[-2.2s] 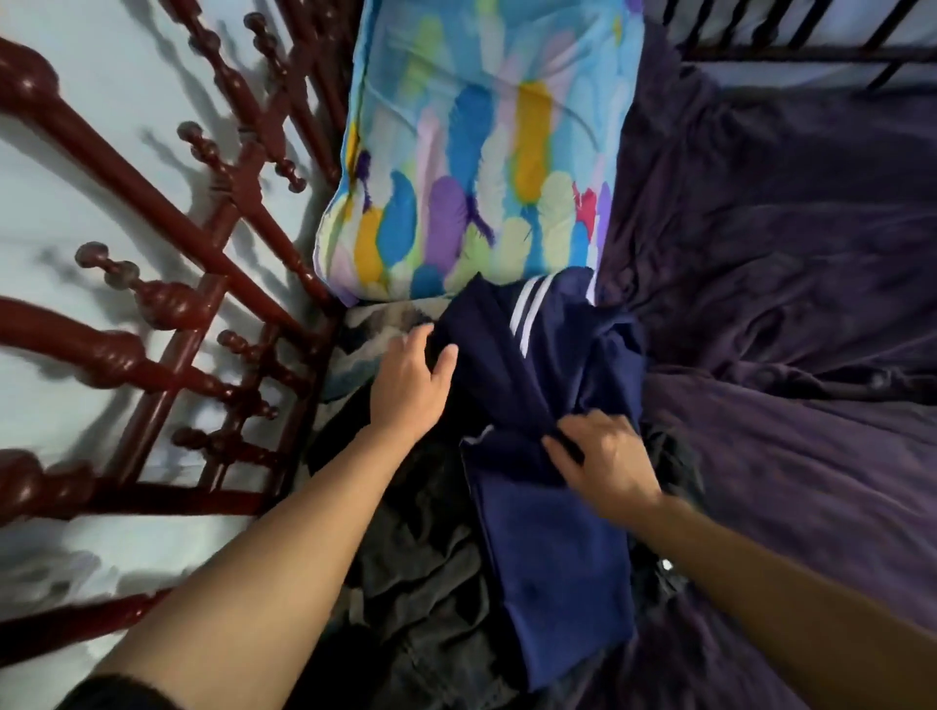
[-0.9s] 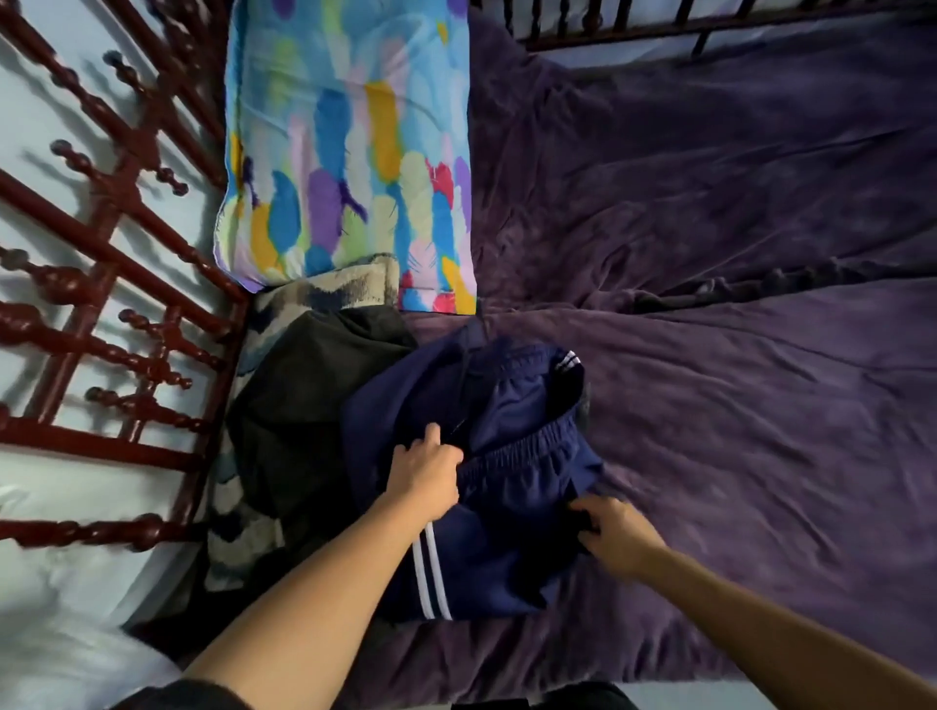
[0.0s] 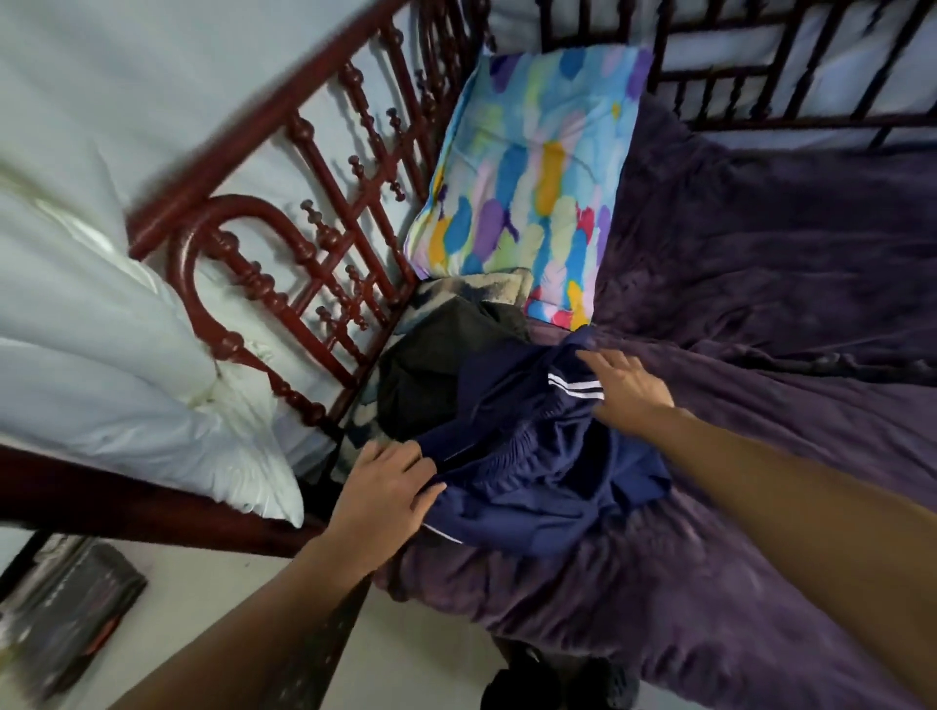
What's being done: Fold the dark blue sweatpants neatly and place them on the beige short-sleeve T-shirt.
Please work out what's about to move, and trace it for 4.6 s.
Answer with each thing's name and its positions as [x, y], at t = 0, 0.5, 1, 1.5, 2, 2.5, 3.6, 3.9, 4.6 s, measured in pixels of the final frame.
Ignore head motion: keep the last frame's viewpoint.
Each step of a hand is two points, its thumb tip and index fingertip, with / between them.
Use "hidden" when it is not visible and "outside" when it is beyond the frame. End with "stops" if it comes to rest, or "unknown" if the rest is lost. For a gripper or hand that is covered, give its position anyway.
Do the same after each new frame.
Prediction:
dark blue sweatpants with white stripes: [534, 447] [524, 485] [500, 529] [449, 517] [482, 558] [445, 591] [400, 587] [298, 399] [931, 527]
left hand: [440, 482]/[423, 481] [363, 583]/[362, 559] [350, 584]/[341, 580] [322, 431]/[318, 425] [360, 358]/[349, 357] [306, 345]/[301, 342] [217, 215]/[176, 174] outside outside
right hand: [599, 406]/[580, 350] [607, 580]/[594, 541] [504, 658]/[552, 582] [566, 491]/[575, 494] [746, 552]/[713, 498] [595, 611]/[667, 566] [524, 607]/[771, 314] unknown

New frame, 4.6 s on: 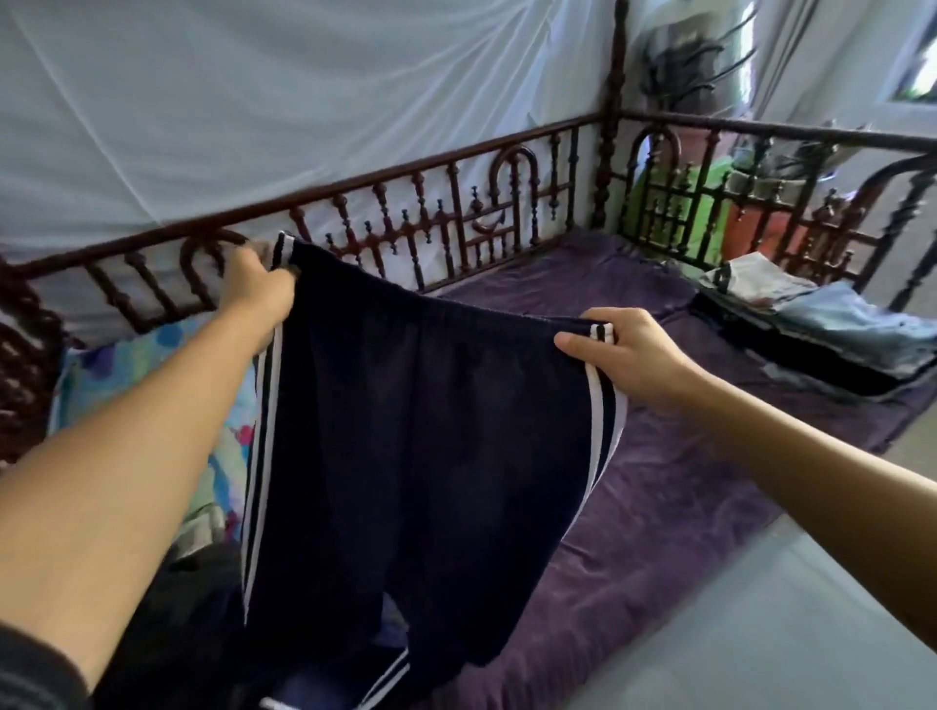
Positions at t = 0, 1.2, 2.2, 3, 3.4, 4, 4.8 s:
dark blue sweatpants with white stripes: [410, 490] [681, 390] [661, 402] [583, 461] [564, 435] [605, 432] [597, 437]
left hand: [290, 270]/[288, 256] [660, 295]/[672, 287] [585, 440]/[587, 437] [446, 509]/[427, 498] [413, 517]/[403, 500] [524, 600]/[506, 574] [493, 548]/[491, 549]
right hand: [555, 337]/[564, 351] [801, 363]/[807, 364] [676, 394]/[667, 394] [524, 450]/[524, 446] [510, 398]/[510, 392] [627, 537]/[601, 507] [601, 505]/[598, 505]

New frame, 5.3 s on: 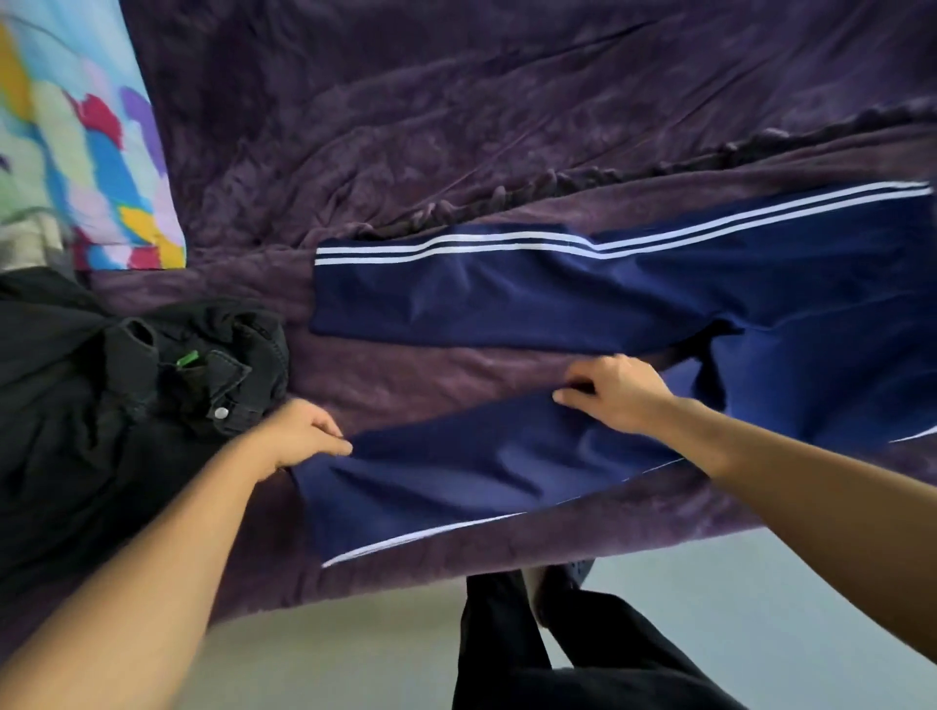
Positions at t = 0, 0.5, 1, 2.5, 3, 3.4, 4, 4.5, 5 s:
dark blue sweatpants with white stripes: [630, 337] [652, 359] [655, 367] [736, 308] [708, 295] [687, 294] [584, 290] [505, 291] [544, 279]
left hand: [345, 450]/[341, 445] [505, 486]/[508, 470] [475, 486]/[480, 476] [692, 295]/[689, 290] [673, 274]/[664, 263] [611, 367]/[604, 359] [428, 471]/[406, 436] [315, 280]/[304, 296] [358, 273]/[343, 284]
right hand: [558, 394]/[572, 392] [685, 468]/[677, 454] [689, 482]/[674, 460] outside [860, 258]/[850, 233] [796, 288]/[782, 269] [553, 323]/[542, 295] [522, 233]/[527, 234] [489, 294]/[490, 269]

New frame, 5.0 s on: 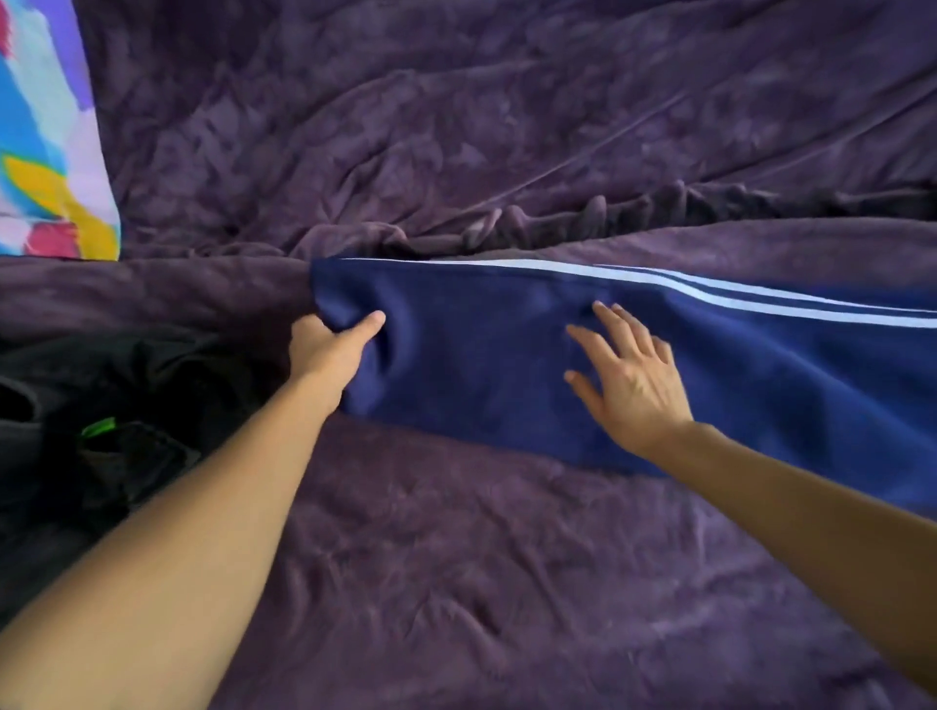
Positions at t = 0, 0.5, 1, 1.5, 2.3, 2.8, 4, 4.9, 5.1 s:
dark blue sweatpants with white stripes: [674, 373] [650, 382] [833, 396] [806, 401] [854, 409] [718, 386] [628, 379] [615, 379] [647, 403]
left hand: [380, 312]/[354, 321] [328, 293]/[314, 318] [750, 404]/[718, 384] [934, 440]/[918, 403] [814, 414]/[793, 395] [695, 453]/[682, 421] [439, 406]/[434, 393] [579, 330]/[566, 272] [587, 368]/[626, 294]
right hand: [576, 374]/[580, 332] [534, 376]/[540, 326] [866, 458]/[897, 420] outside outside [845, 388]/[835, 363] [582, 395]/[568, 365] [678, 358]/[731, 316] [726, 384]/[776, 333]

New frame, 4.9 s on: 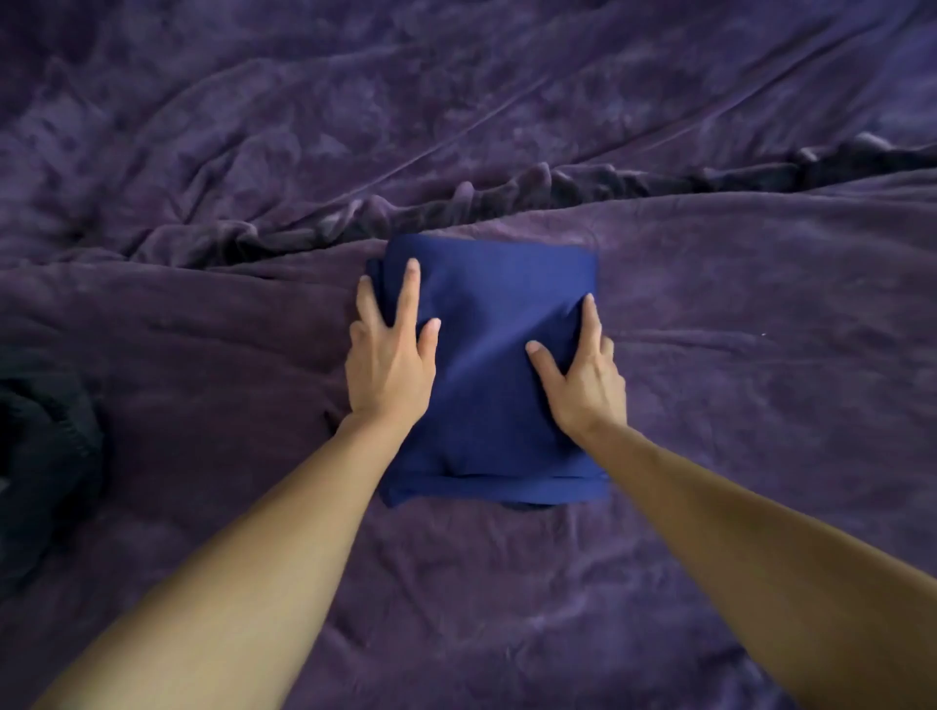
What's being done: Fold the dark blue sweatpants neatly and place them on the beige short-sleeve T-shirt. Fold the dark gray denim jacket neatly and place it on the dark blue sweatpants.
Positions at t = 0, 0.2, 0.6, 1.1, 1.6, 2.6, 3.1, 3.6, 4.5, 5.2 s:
dark blue sweatpants with white stripes: [490, 369] [515, 391] [826, 587] outside outside outside outside outside hidden hidden
dark gray denim jacket: [44, 468] [44, 468] [44, 468] [44, 468] [44, 468] [44, 468] [44, 468] [44, 468] [44, 468] outside
left hand: [432, 320]/[408, 261] [433, 359]/[462, 280] [764, 526]/[816, 441] outside outside outside outside unknown
right hand: [537, 343]/[591, 297] [571, 366]/[621, 311] outside outside outside outside outside unknown

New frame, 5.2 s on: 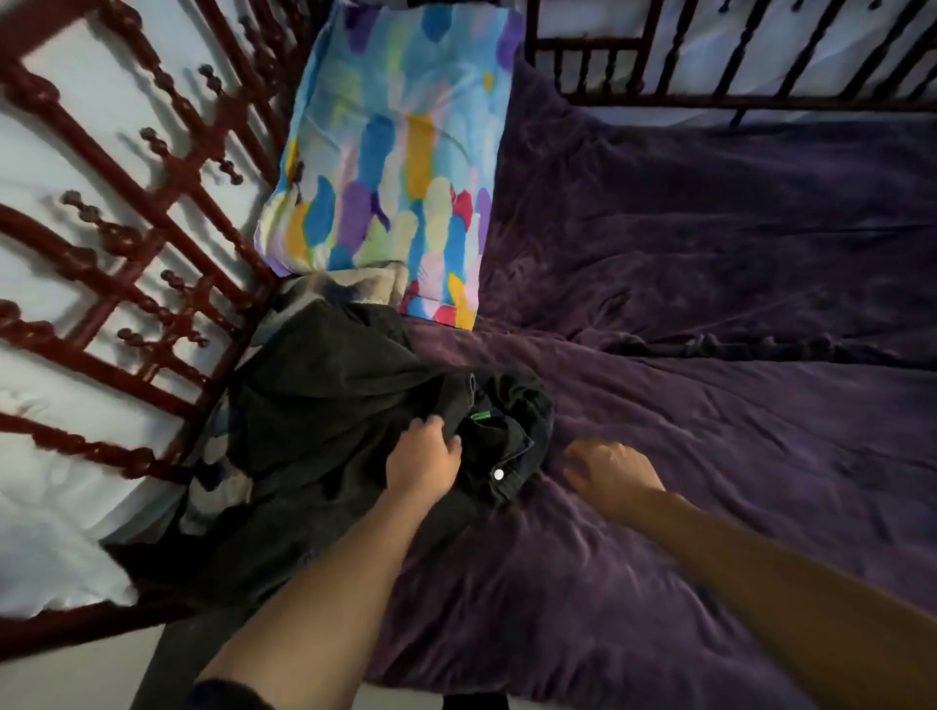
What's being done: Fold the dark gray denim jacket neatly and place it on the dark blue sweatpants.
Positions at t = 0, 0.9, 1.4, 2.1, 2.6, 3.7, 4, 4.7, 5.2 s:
dark gray denim jacket: [359, 439] [345, 451] [393, 461] [267, 536] [237, 544] [177, 538] [110, 590] [201, 518] [171, 687]
left hand: [456, 431]/[441, 422] [345, 413]/[359, 387] [339, 331]/[355, 324] outside outside [1, 607]/[69, 361] outside outside outside
right hand: [565, 465]/[563, 455] [434, 452]/[440, 441] [622, 362]/[610, 369] [344, 473]/[348, 477] [396, 491]/[391, 509] [485, 332]/[446, 396] [206, 707]/[286, 563] [158, 248]/[305, 478] unknown

